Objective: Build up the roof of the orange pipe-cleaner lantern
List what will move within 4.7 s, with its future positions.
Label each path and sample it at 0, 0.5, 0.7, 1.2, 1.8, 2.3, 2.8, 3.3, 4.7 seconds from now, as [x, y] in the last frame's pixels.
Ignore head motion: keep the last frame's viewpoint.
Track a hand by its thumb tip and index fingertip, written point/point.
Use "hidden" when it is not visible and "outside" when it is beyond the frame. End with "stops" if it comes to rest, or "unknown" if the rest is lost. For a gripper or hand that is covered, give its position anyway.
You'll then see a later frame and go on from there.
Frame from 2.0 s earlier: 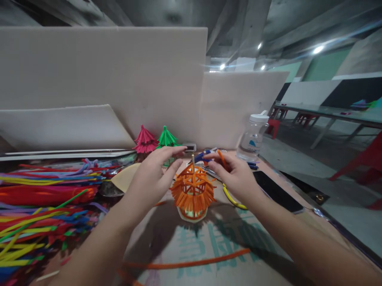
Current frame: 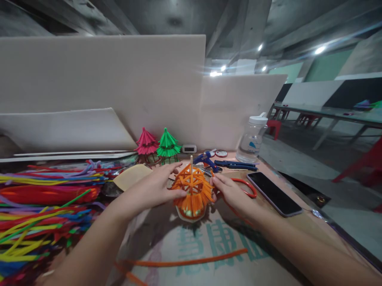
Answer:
long orange pipe cleaner: [232, 208] [228, 210] [237, 230] [211, 228] [119, 238] [115, 214] [157, 166] [164, 164] hidden
blue hot glue gun: [205, 159] [205, 159] [205, 159] [205, 159] [205, 159] [205, 158] [221, 149] [229, 155] [222, 172]
left hand: [185, 192]/[186, 166] [176, 177]/[175, 164] [171, 172]/[172, 163] [190, 172]/[190, 179] [174, 160]/[171, 165] [194, 184]/[184, 186] [178, 168]/[174, 170] [181, 174]/[176, 159] [188, 190]/[185, 178]
right hand: [211, 177]/[212, 186] [215, 192]/[211, 203] [210, 187]/[205, 186] [184, 182]/[190, 187] [215, 167]/[216, 157] [208, 168]/[207, 162] [218, 157]/[217, 159] [222, 170]/[220, 169] [211, 189]/[221, 185]

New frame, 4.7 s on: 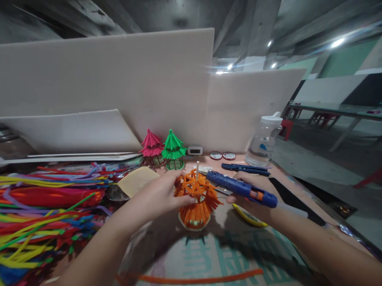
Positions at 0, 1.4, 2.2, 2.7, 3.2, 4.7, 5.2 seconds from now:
blue hot glue gun: [240, 188] [241, 182] [235, 196] [235, 196] [236, 194] [238, 154] [214, 163]
left hand: [195, 198]/[192, 183] [191, 197]/[185, 186] [192, 196]/[182, 187] [191, 195]/[182, 186] [192, 196]/[183, 186] [192, 195]/[182, 185] [170, 171]/[172, 169]
right hand: [221, 198]/[232, 194] [225, 192]/[232, 192] [228, 206]/[232, 189] [227, 208]/[231, 190] [227, 206]/[231, 190] [229, 160]/[231, 156] [212, 170]/[214, 169]

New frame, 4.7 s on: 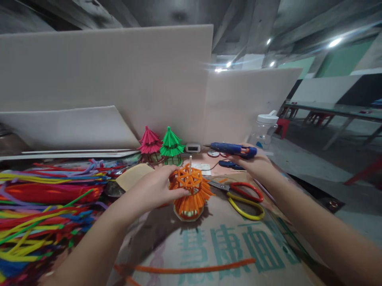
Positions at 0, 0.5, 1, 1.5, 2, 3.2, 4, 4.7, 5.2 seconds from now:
long orange pipe cleaner: hidden [121, 215] [142, 263] [226, 241] [246, 238] [223, 234] [220, 236] [214, 237] [212, 238]
blue hot glue gun: [233, 149] [210, 160] [214, 163] stops
left hand: [189, 190]/[180, 181] [168, 166]/[170, 165] [152, 154]/[169, 165] [198, 180]/[193, 155] unknown
right hand: [225, 157]/[227, 152] [209, 166]/[211, 165] [242, 157]/[240, 154] [193, 192]/[195, 202] [210, 178]/[215, 191] [201, 184]/[207, 197] [199, 185]/[204, 198] [195, 201]/[200, 213] [196, 198]/[201, 213]

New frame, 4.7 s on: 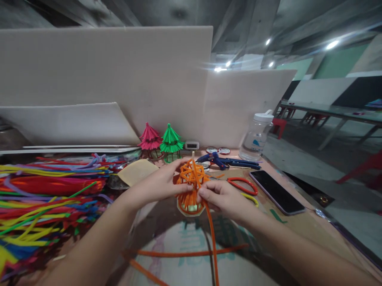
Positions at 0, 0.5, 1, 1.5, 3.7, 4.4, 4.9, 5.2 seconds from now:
long orange pipe cleaner: [211, 222] [210, 223] [205, 219] [204, 219] [189, 246] stops
scissors with red and yellow handles: [237, 187] [237, 187] [237, 187] [237, 187] hidden [243, 193] stops
left hand: [194, 187]/[195, 162] [194, 188]/[195, 163] [195, 188]/[197, 163] [196, 189]/[197, 164] [189, 182]/[189, 164] [187, 179]/[189, 165] [187, 179]/[187, 167] [186, 179]/[186, 167]
right hand: [194, 191]/[199, 203] [195, 187]/[199, 202] [206, 173]/[210, 183] [195, 167]/[196, 170] unknown

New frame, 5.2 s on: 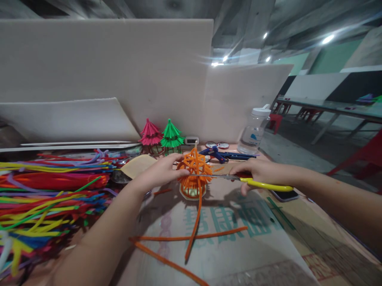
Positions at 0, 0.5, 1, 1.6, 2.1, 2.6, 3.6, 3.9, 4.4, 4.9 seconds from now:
scissors with red and yellow handles: [242, 180] [247, 184] [233, 183] [238, 184] stops
left hand: [189, 171]/[188, 160] [188, 170]/[187, 161] [186, 170]/[189, 163] [180, 146]/[180, 147] [193, 154]/[193, 152] [195, 155]/[196, 154] [190, 151]/[191, 144] [183, 144]/[180, 138] unknown
right hand: [237, 194]/[237, 188] [241, 196]/[237, 187] [235, 188]/[231, 173] [201, 146]/[202, 153] [198, 154]/[198, 160] [195, 156]/[196, 162] [208, 143]/[204, 149] unknown

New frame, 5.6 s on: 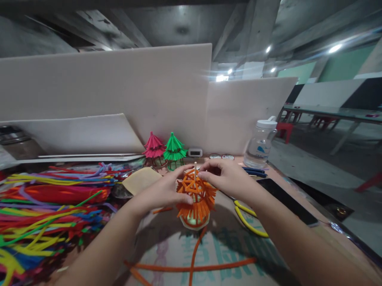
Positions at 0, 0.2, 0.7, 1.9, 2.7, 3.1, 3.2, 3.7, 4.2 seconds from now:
left hand: [194, 203]/[198, 168] [189, 181]/[190, 164] [196, 175]/[195, 175] [197, 197]/[194, 164] [198, 199]/[198, 167] [199, 199]/[198, 166] [199, 199]/[198, 167] [193, 196]/[194, 163] [184, 190]/[187, 162]
right hand: [200, 173]/[198, 177] [200, 173]/[197, 179] [198, 173]/[197, 179] [210, 193]/[212, 198] [207, 196]/[209, 204] [210, 189]/[215, 197] [212, 185]/[216, 191] [221, 178]/[222, 184] [215, 234]/[207, 238]

